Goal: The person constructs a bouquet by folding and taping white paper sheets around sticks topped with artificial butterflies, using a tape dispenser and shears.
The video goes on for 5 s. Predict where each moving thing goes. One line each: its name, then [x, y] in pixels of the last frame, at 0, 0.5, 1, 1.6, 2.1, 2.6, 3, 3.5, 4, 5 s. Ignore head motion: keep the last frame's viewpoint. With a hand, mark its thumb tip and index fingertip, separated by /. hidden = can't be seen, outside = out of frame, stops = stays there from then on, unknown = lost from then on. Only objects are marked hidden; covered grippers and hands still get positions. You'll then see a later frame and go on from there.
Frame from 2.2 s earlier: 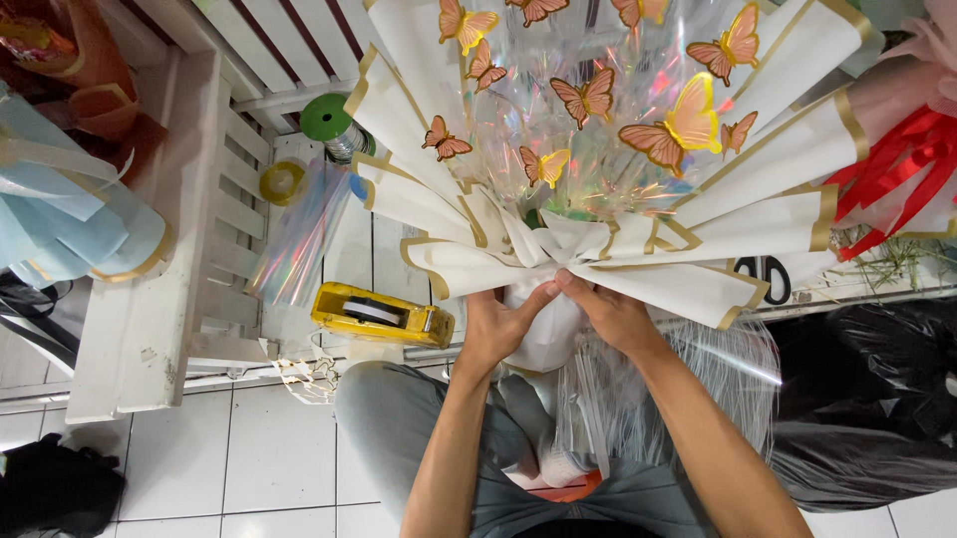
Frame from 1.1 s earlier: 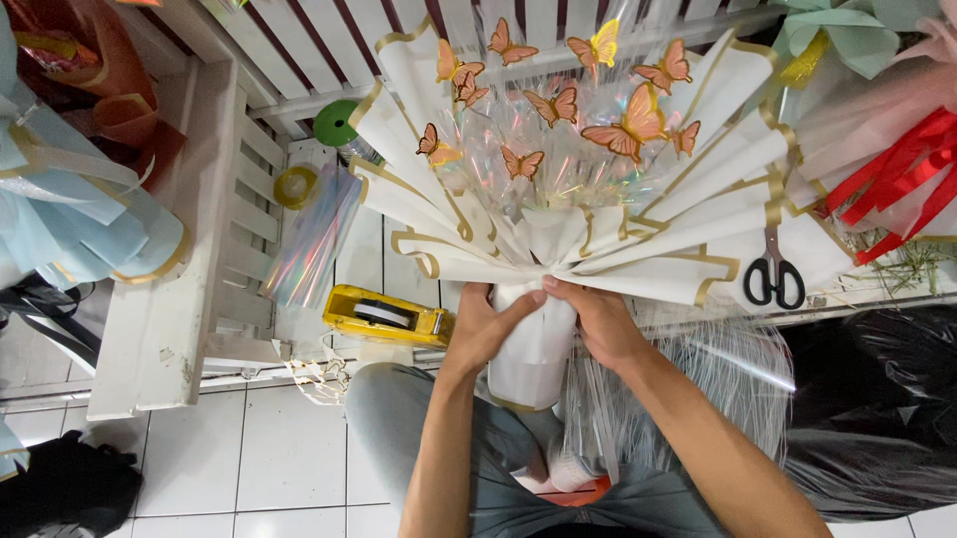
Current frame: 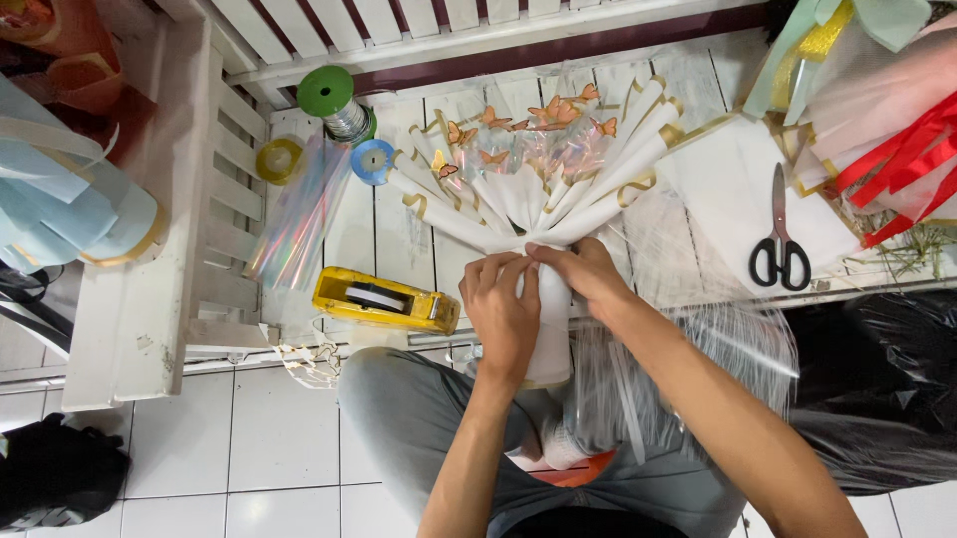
left hand: [530, 265]/[530, 267] [526, 262]/[540, 255] [532, 291]/[526, 308] [521, 291]/[519, 306] [509, 288]/[510, 301] [500, 288]/[502, 302] [541, 279]/[538, 276] [538, 274]/[544, 262] [524, 267]/[533, 276] [536, 260]/[539, 259]
right hand: [514, 250]/[533, 243] [564, 254]/[585, 256] [417, 317]/[422, 307] [443, 310]/[442, 310] [423, 297]/[380, 257] [447, 299]/[412, 244] [466, 299]/[437, 245] [546, 262]/[502, 192] [541, 240]/[490, 217] [605, 283]/[603, 255]

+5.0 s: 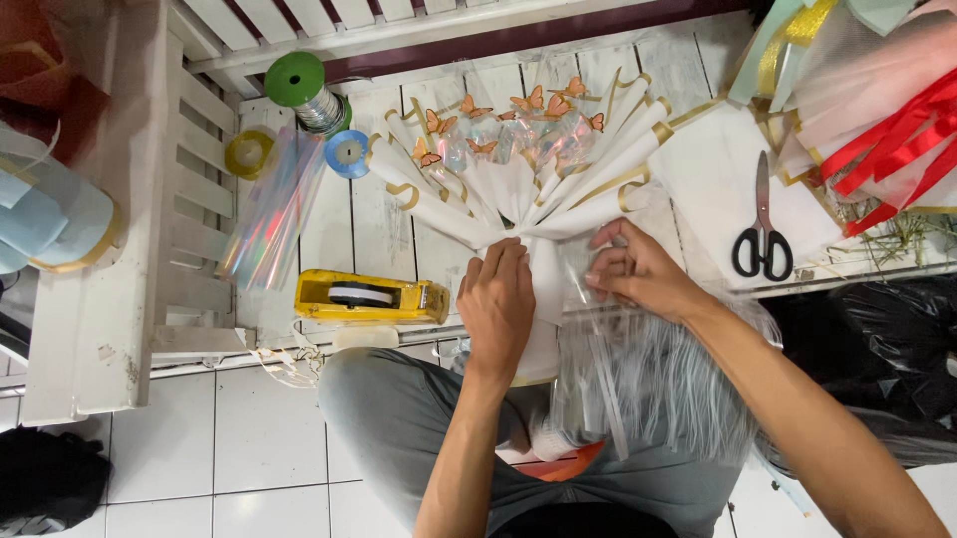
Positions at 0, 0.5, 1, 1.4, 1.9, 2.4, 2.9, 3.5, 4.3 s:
butterfly bouquet wrapped in white paper: [523, 202] [518, 203] [511, 204] [510, 194] [545, 170] [539, 154] [522, 161] [506, 168] [498, 169]
left hand: [518, 256]/[522, 255] [515, 258]/[519, 257] [511, 257]/[516, 255] [515, 263]/[521, 261] [531, 283]/[537, 278] [533, 284]/[537, 278] [539, 281]/[545, 274] [547, 291]/[547, 300] [688, 196]/[706, 134]
right hand: [590, 279]/[588, 249] [561, 252]/[559, 252] [548, 247]/[550, 248] [554, 243]/[565, 254] [565, 232]/[574, 240] [569, 226]/[576, 230] [516, 239]/[540, 240] [515, 237]/[532, 229] [588, 276]/[589, 246]

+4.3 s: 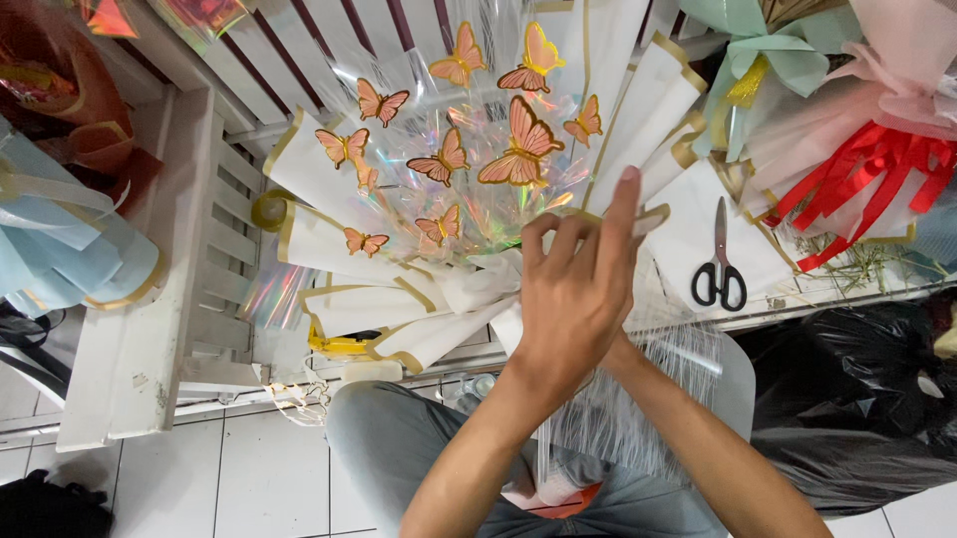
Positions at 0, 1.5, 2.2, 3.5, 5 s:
butterfly bouquet wrapped in white paper: [486, 217] [485, 238] [498, 246] stops
black-handled scissors: [719, 260] [719, 260] [719, 260] [731, 284] [747, 292]
white gold-edged paper sheet: [700, 232] [700, 232] [700, 232] [744, 269] [652, 286]
left hand: [627, 228]/[627, 180] [439, 238]/[371, 234] [510, 375]/[512, 384] [655, 364]/[659, 363] [623, 304]/[646, 318]
right hand: [573, 310]/[573, 283] [473, 275]/[492, 260] [648, 268]/[654, 247] [788, 255]/[778, 240] [657, 401]/[619, 360]

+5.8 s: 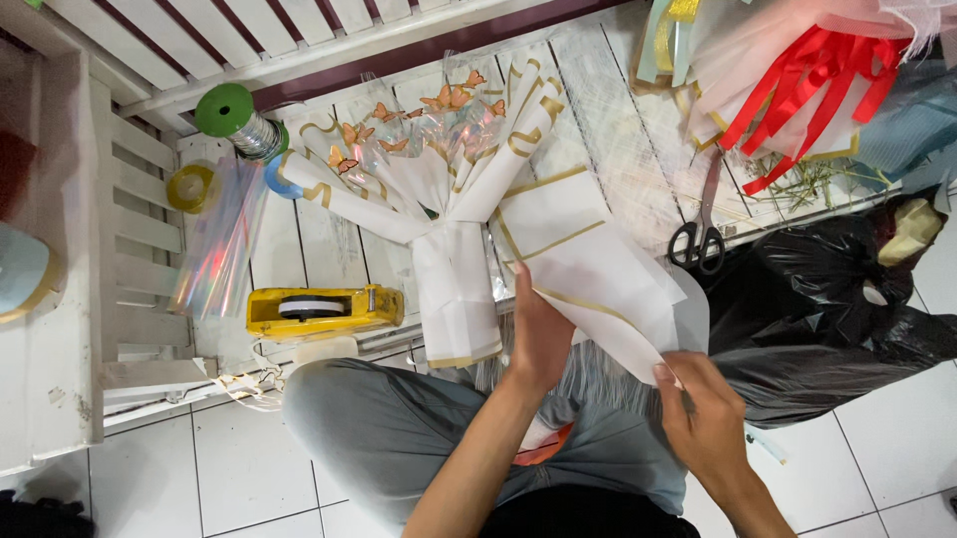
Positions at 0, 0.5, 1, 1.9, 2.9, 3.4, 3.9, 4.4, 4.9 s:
white gold-edged paper sheet: [601, 299] [613, 301] [641, 305] [644, 290] [638, 289] [631, 290] [539, 237] [474, 298] [455, 311]
left hand: [521, 264]/[566, 242] [541, 271]/[551, 273] [582, 247]/[580, 235] [633, 244]/[605, 228] [637, 277]/[628, 274] [619, 276]/[619, 278] [578, 258]/[535, 228] [456, 272]/[436, 275] [419, 280]/[402, 274]
right hand: [659, 374]/[651, 362] [650, 395]/[648, 390] [693, 362]/[688, 363] [677, 356]/[695, 348] [694, 370]/[672, 363] [647, 361]/[668, 341] [615, 280]/[606, 282] [503, 323]/[509, 332] [495, 334]/[495, 342]

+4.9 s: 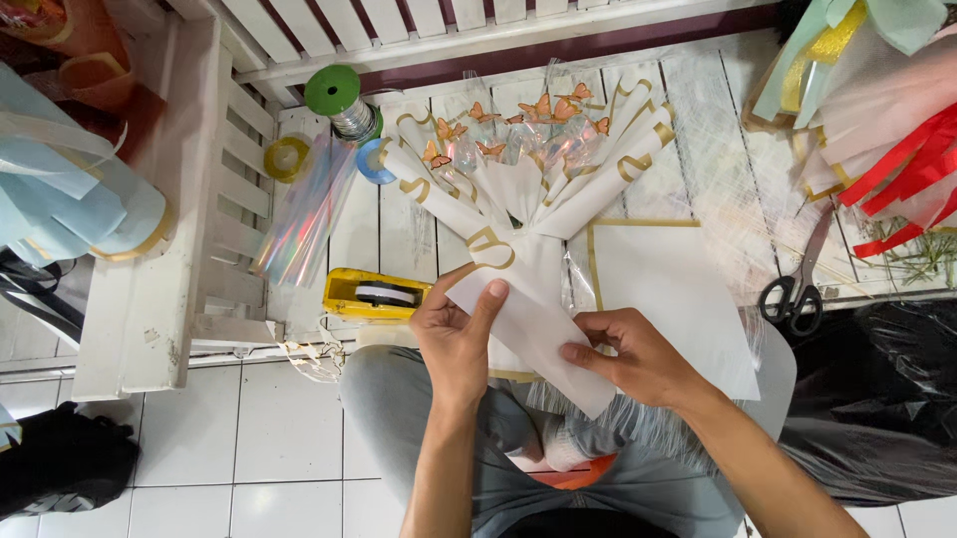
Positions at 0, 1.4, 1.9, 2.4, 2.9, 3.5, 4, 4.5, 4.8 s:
white gold-edged paper sheet: [531, 321] [505, 321] [502, 315] [503, 329] [482, 269] [486, 241] [489, 257] [485, 244] [486, 242]
left hand: [502, 284]/[485, 276] [453, 277]/[428, 256] [505, 298]/[488, 299] [484, 294]/[470, 300] [493, 265]/[483, 261] [500, 257]/[490, 254] [486, 268]/[488, 273] [488, 255]/[482, 255] [492, 251]/[493, 254]
right hand: [560, 350]/[559, 357] [547, 345]/[548, 338] [545, 339]/[538, 326] [530, 336]/[530, 334] [512, 284]/[515, 286] [513, 250]/[517, 257] [509, 247]/[513, 248] stops

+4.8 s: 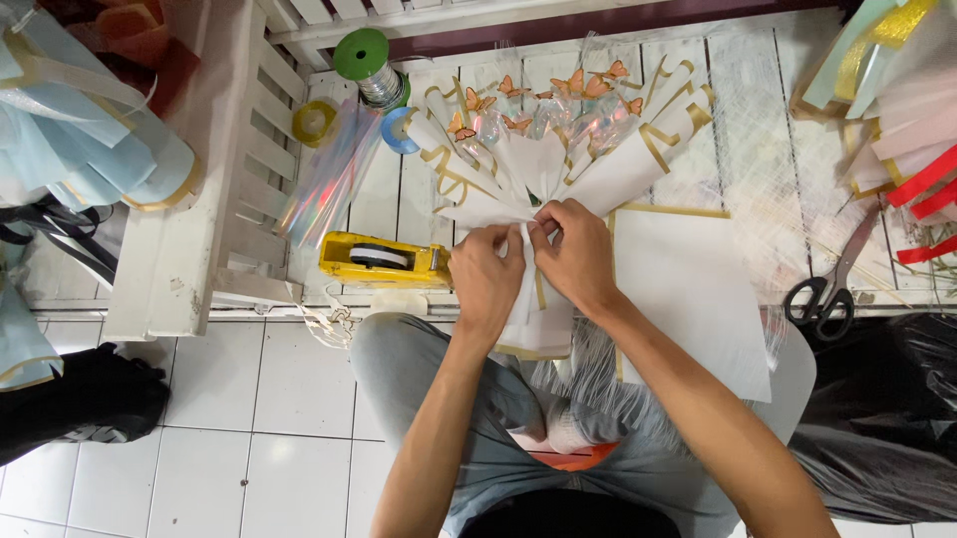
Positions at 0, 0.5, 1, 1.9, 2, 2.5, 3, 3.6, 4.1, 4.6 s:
white gold-edged paper sheet: [505, 221] [507, 216] [505, 211] [513, 208] [514, 206] [489, 204] [497, 203] [518, 198] [518, 193] [517, 179]
left hand: [511, 231]/[512, 234] [517, 233]/[514, 240] [512, 227]/[509, 247] [541, 217]/[514, 226] [542, 216]/[513, 226] [525, 230]/[518, 235] [537, 221]/[511, 228] [545, 228]/[518, 236] [530, 224]/[502, 235] [501, 251]/[481, 255]
right hand: [532, 224]/[537, 228] [529, 219]/[537, 227] [532, 217]/[538, 225] [555, 229]/[557, 220] [559, 229]/[557, 223] [506, 215]/[491, 202] [489, 171]/[494, 150] [433, 281]/[427, 253] [433, 271]/[435, 256] [452, 256]/[457, 255]

